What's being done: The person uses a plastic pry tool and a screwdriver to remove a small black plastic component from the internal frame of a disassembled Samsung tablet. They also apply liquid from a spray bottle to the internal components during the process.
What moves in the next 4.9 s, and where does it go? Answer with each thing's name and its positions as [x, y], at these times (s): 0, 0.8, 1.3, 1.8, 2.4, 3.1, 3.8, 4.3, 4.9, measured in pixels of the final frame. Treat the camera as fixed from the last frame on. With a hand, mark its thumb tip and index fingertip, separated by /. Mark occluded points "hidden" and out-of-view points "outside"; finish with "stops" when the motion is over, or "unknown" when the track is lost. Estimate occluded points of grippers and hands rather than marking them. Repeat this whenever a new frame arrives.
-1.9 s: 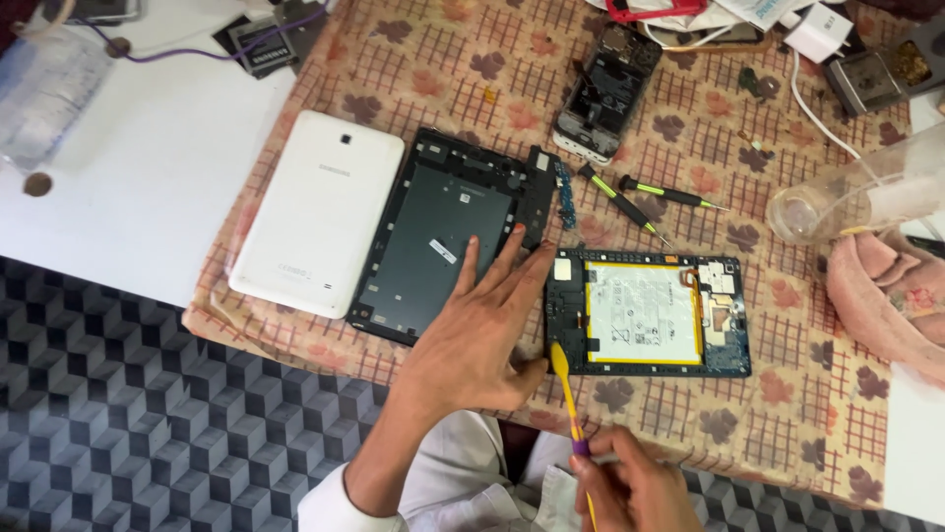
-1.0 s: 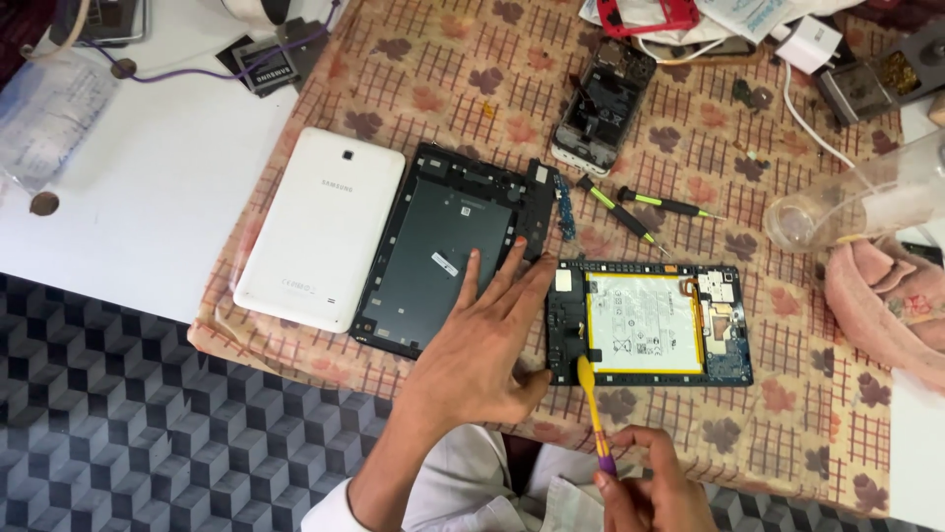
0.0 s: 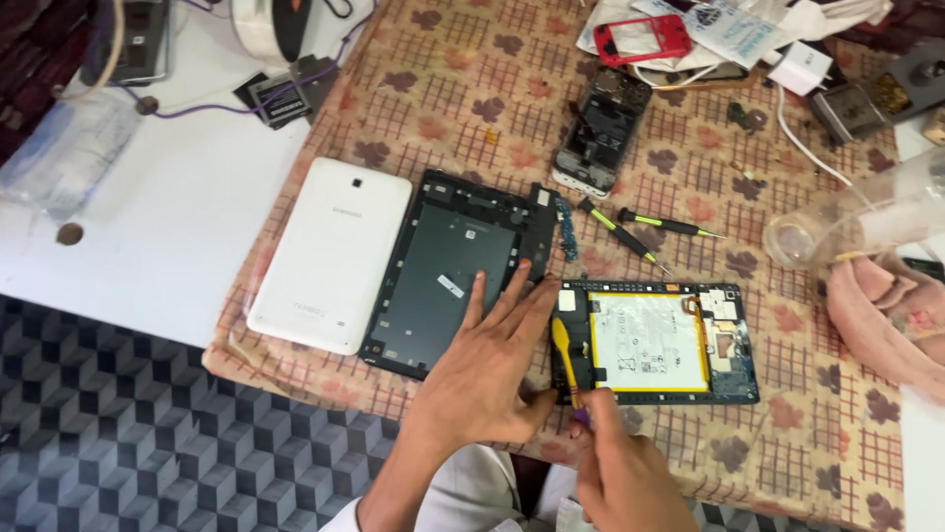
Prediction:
yellow and purple toothbrush: [573, 387] [601, 381] [582, 365] [587, 331] [593, 330] [581, 331] [574, 337] [587, 326] [583, 351]
opened tablet with yellow-edged battery: [654, 341] [653, 346] [659, 354] [665, 363] [663, 358] [655, 350] stops
right hand: [590, 455]/[587, 397] [610, 454]/[610, 415] [576, 440]/[596, 369] [587, 408]/[608, 347] [601, 407]/[614, 356] [594, 394]/[603, 351] [583, 384]/[595, 355] [595, 393]/[606, 360] [584, 400]/[592, 366]

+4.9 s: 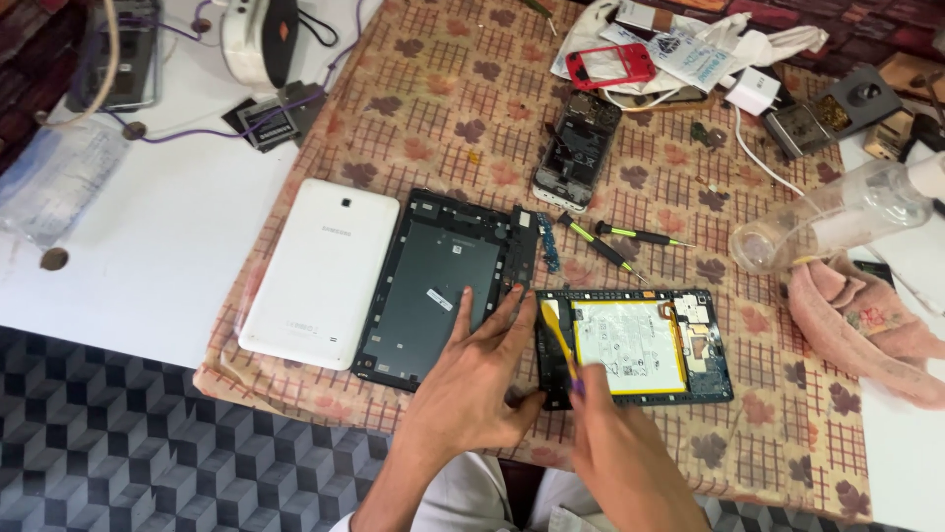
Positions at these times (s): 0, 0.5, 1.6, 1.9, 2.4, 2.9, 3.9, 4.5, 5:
yellow and purple toothbrush: [569, 358] [560, 345] [566, 350] [570, 368] [569, 341] [587, 318] [578, 356] [562, 371] [554, 349]
left hand: [531, 401]/[517, 295] [536, 401]/[521, 297] [536, 405]/[521, 296] [533, 403]/[519, 298] [532, 405]/[519, 298] [550, 419]/[553, 358] [570, 465]/[568, 365] [527, 379]/[524, 313] [522, 413]/[523, 333]
right hand: [573, 405]/[578, 371] [578, 402]/[578, 367] [577, 396]/[580, 368] [585, 423]/[585, 382] [581, 407]/[591, 383] [629, 342]/[628, 333] [589, 391]/[597, 402] [561, 418]/[568, 417] [559, 412]/[566, 413]

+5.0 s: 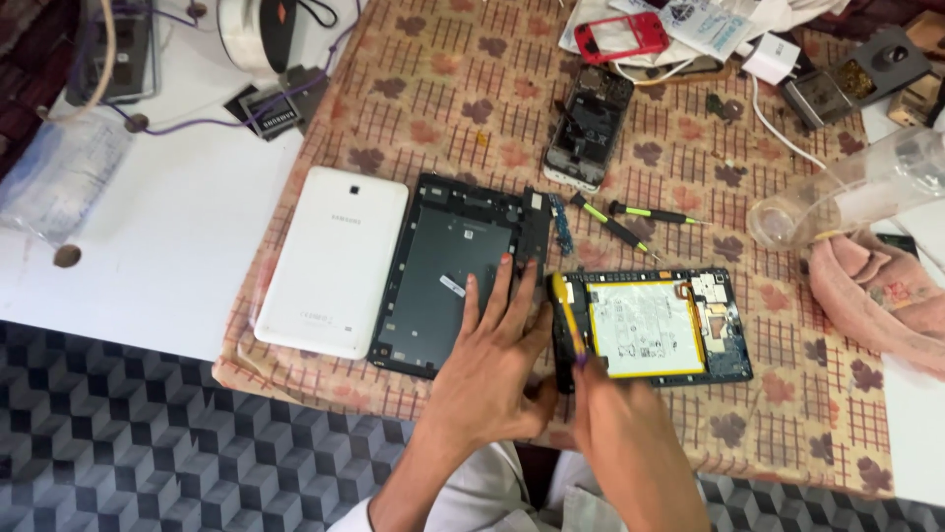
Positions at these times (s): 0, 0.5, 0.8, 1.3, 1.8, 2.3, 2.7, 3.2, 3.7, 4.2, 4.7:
yellow and purple toothbrush: [573, 328] [583, 365] [581, 352] [589, 354] [590, 358] [577, 396] [573, 363] [571, 370] [577, 372] [584, 376] [587, 382]
left hand: [542, 393]/[542, 313] [553, 392]/[545, 312] [546, 390]/[541, 313] [550, 389]/[541, 312] [548, 390]/[541, 310] [548, 394]/[541, 317] [549, 385]/[549, 348] stops
right hand: [578, 392]/[585, 392] [592, 421]/[597, 413] [597, 420]/[603, 423] [593, 413]/[596, 406] [591, 411]/[597, 407] [586, 447]/[588, 444] [589, 430]/[594, 428] [590, 426]/[590, 422] [592, 427]/[600, 430] [599, 423]/[604, 424] [604, 431]/[603, 425]

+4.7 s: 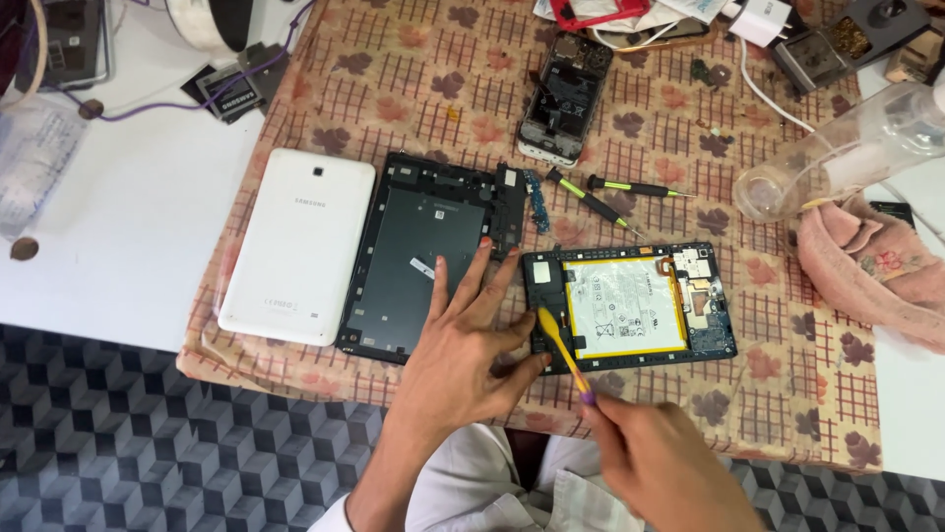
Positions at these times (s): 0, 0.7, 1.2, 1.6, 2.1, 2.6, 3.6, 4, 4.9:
yellow and purple toothbrush: [570, 361] [569, 343] [571, 350] [576, 373] [568, 381] [587, 378] [569, 365] [566, 364] [585, 363]
left hand: [538, 367]/[533, 327] [511, 353]/[531, 325] [513, 355]/[530, 328] [519, 360]/[527, 339] [517, 360]/[528, 334] [516, 354]/[529, 328] [525, 347]/[534, 317] [533, 368]/[536, 318] [540, 383]/[522, 308]
right hand: [586, 410]/[586, 404] [600, 396]/[604, 390] [602, 399]/[601, 393] [593, 424]/[596, 411] [596, 448]/[595, 433] [616, 420]/[618, 401] [599, 425]/[598, 416] [582, 434]/[588, 431] [595, 426]/[601, 429]

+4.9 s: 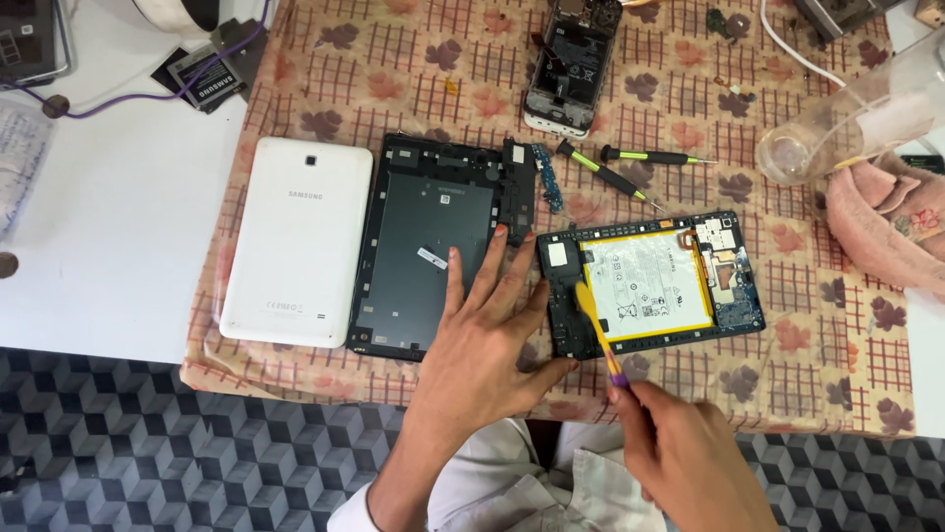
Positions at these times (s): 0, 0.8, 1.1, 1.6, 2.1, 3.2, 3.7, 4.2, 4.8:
yellow and purple toothbrush: [605, 344] [619, 406] [626, 385] [588, 383] [604, 353] [574, 323] [591, 378] [580, 278] [567, 267]
opened tablet with yellow-edged battery: [650, 284] [654, 286] [660, 284] [659, 280] [677, 299] [661, 298] [663, 304] [665, 291] [657, 284]
left hand: [562, 370]/[539, 293] [548, 329]/[573, 293] [565, 311]/[588, 304] [582, 298]/[589, 294] [537, 298]/[565, 286] [561, 373]/[550, 333] [547, 366]/[550, 311] [549, 369]/[552, 314] [546, 367]/[547, 305]
right hand: [619, 409]/[624, 410] [648, 458]/[644, 442] [668, 434]/[657, 412] [630, 447]/[611, 399] [630, 441]/[624, 368] [611, 418]/[592, 341] [628, 460]/[613, 388] [601, 379]/[597, 296] [604, 378]/[591, 296]

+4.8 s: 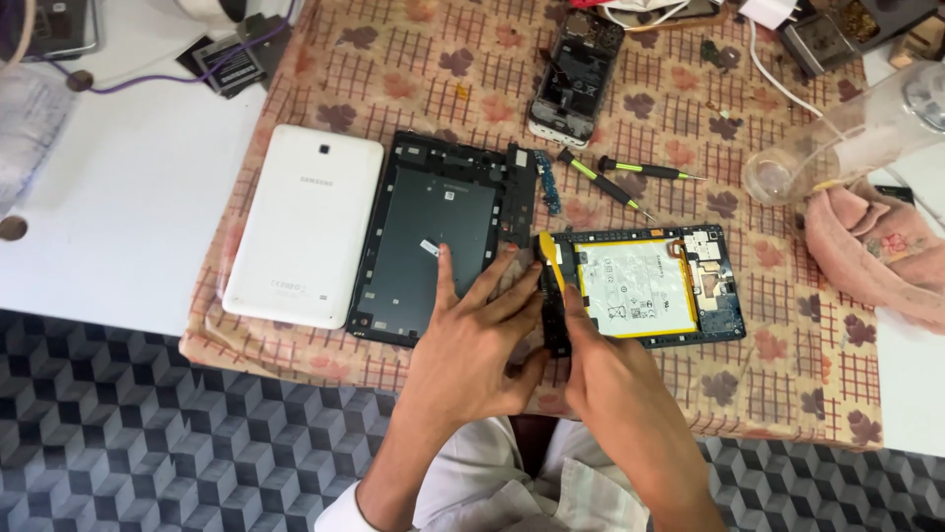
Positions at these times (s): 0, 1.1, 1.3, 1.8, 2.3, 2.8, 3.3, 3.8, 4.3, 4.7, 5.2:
yellow and purple toothbrush: [557, 270] [577, 274] [571, 271] [568, 285] [579, 281] [585, 337] [586, 375] [632, 364] [608, 362] [583, 353] [595, 378]
left hand: [534, 364]/[537, 305] [534, 363]/[532, 306] [535, 360]/[540, 317] [547, 365]/[535, 297] [545, 371]/[535, 306] [544, 358]/[540, 307] [556, 361]/[549, 317] [535, 343]/[558, 319] [543, 343]/[554, 316] [536, 347]/[546, 313] [536, 355]/[541, 313]
right hand: [588, 377]/[578, 299] [603, 364]/[592, 296] [598, 370]/[586, 299] [583, 360]/[573, 303] [581, 364]/[587, 290] [596, 432]/[595, 351] [617, 472]/[612, 392] [680, 376]/[671, 370] [666, 376]/[657, 366] [616, 410]/[617, 432] [616, 422]/[613, 416]

